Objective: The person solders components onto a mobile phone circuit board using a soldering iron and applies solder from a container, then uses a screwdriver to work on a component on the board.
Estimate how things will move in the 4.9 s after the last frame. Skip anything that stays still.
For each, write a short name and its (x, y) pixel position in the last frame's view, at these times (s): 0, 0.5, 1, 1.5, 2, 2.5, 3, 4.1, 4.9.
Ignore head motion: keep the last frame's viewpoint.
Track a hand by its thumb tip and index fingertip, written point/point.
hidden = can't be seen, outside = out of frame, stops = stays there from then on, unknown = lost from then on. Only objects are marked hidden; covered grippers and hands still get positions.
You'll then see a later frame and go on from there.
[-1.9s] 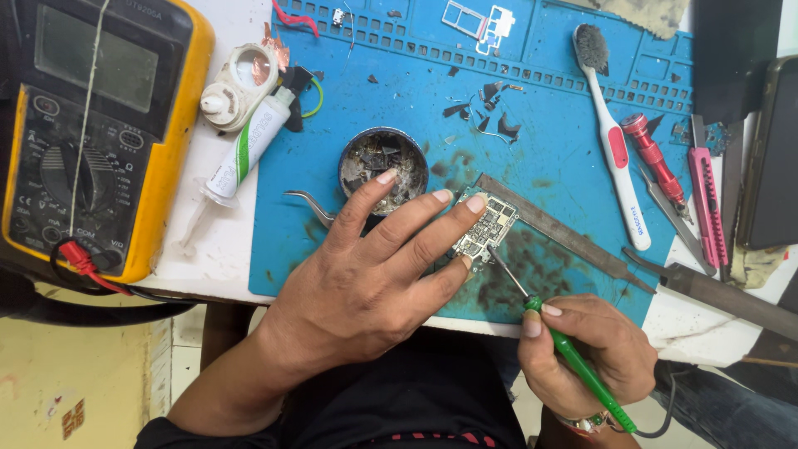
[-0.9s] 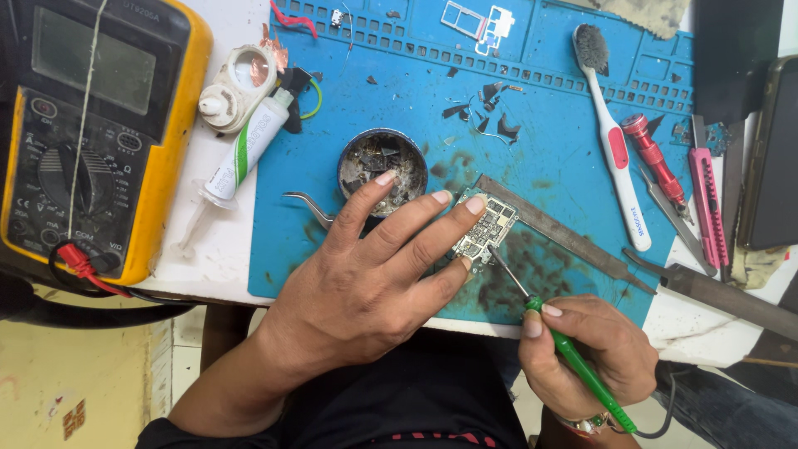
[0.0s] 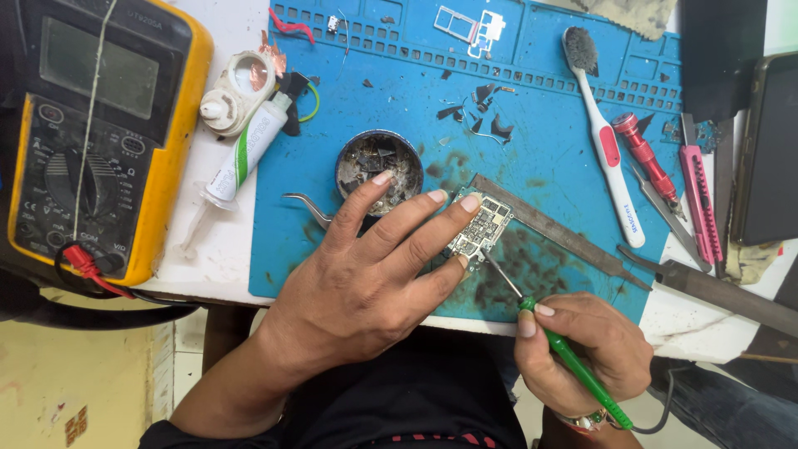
green soldering iron: (561, 350) (581, 360) (655, 422) outside outside outside outside hidden hidden
red precision screwdriver: (647, 160) (647, 160) (647, 160) (647, 160) (647, 160) (647, 160) (647, 160) (647, 160) (782, 242)
phone circuit board: (479, 228) (483, 228) (496, 241) (511, 252) (510, 251) (507, 248) (481, 243) (474, 261) (475, 257)
left hand: (443, 283)/(455, 262) (450, 284)/(460, 262) (463, 294)/(479, 273) (475, 301)/(491, 283) (475, 299)/(490, 282) (468, 299)/(487, 278) (451, 295)/(470, 264) (481, 296)/(475, 214) (478, 305)/(474, 215)
right hand: (530, 304)/(550, 307) (544, 312)/(564, 311) (600, 342)/(615, 340) outside outside outside outside (644, 260)/(675, 250) (750, 240)/(782, 247)

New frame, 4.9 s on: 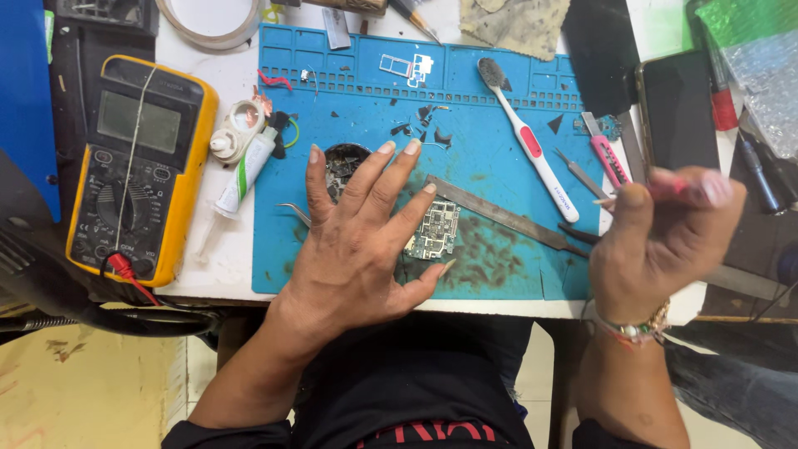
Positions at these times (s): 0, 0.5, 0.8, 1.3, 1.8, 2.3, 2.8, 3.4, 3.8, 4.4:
red precision screwdriver: (673, 188) (519, 285) (514, 281) (510, 287) (507, 287) (508, 291) (484, 304) (472, 303) (481, 305) (526, 143)
left hand: (442, 271)/(426, 195) (441, 263)/(426, 199) (439, 258)/(424, 208) (439, 257)/(424, 208) (438, 256)/(425, 209) (436, 258)/(425, 210) (433, 267)/(424, 210) (434, 259)/(426, 209) stops
right hand: (629, 178)/(653, 180) (489, 263)/(498, 252) (481, 259)/(491, 249) (476, 261)/(484, 250) (472, 264)/(479, 253) (477, 271)/(483, 256) (466, 286)/(475, 269) (459, 298)/(453, 284) (468, 295)/(456, 288) (504, 221)/(533, 186)

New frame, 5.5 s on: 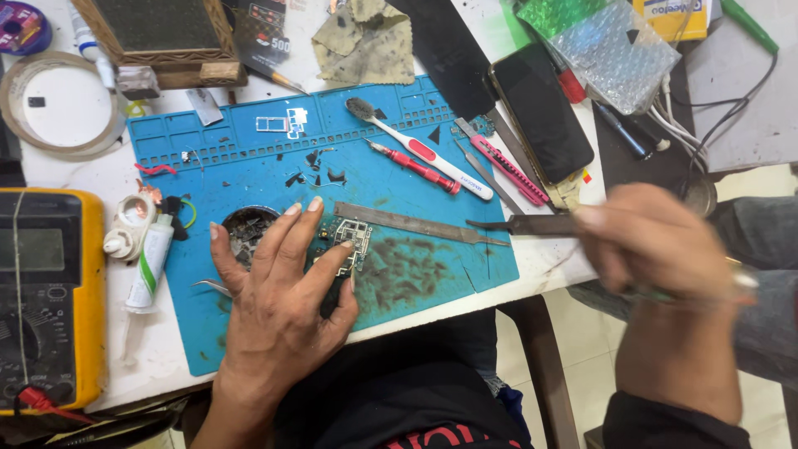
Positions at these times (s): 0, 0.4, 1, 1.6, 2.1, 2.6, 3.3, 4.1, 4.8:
green soldering iron: (746, 21) (746, 21) (746, 21) (734, 29) (636, 122) (451, 296) (410, 304) stops
left hand: (352, 283)/(348, 250) (351, 283)/(348, 250) (348, 281)/(346, 247) (355, 297)/(342, 253) (352, 294)/(335, 262) (345, 291)/(327, 265) stops
right hand: (598, 214)/(629, 273) (553, 200)/(565, 253) (677, 123)/(627, 199) (778, 13)/(729, 15) (744, 42)/(733, 15) (440, 280)/(446, 264) (409, 292)/(417, 282) stops

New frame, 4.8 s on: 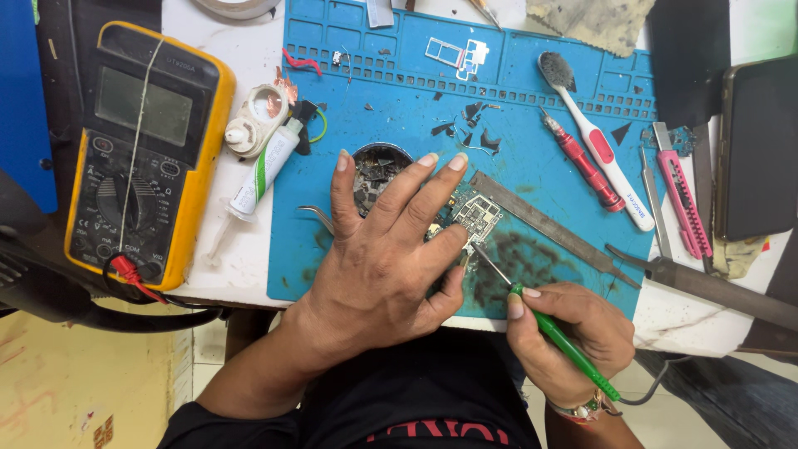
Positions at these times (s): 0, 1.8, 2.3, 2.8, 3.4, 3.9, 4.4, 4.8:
green soldering iron: (551, 331) hidden (687, 317) (606, 310) (594, 303) (595, 300) stops
phone circuit board: (470, 220) (499, 235) (489, 221) (496, 203) (496, 197) stops
left hand: (461, 268)/(453, 238) (487, 281)/(486, 239) (481, 271)/(478, 226) (482, 255)/(482, 212) (483, 245)/(480, 206) stops

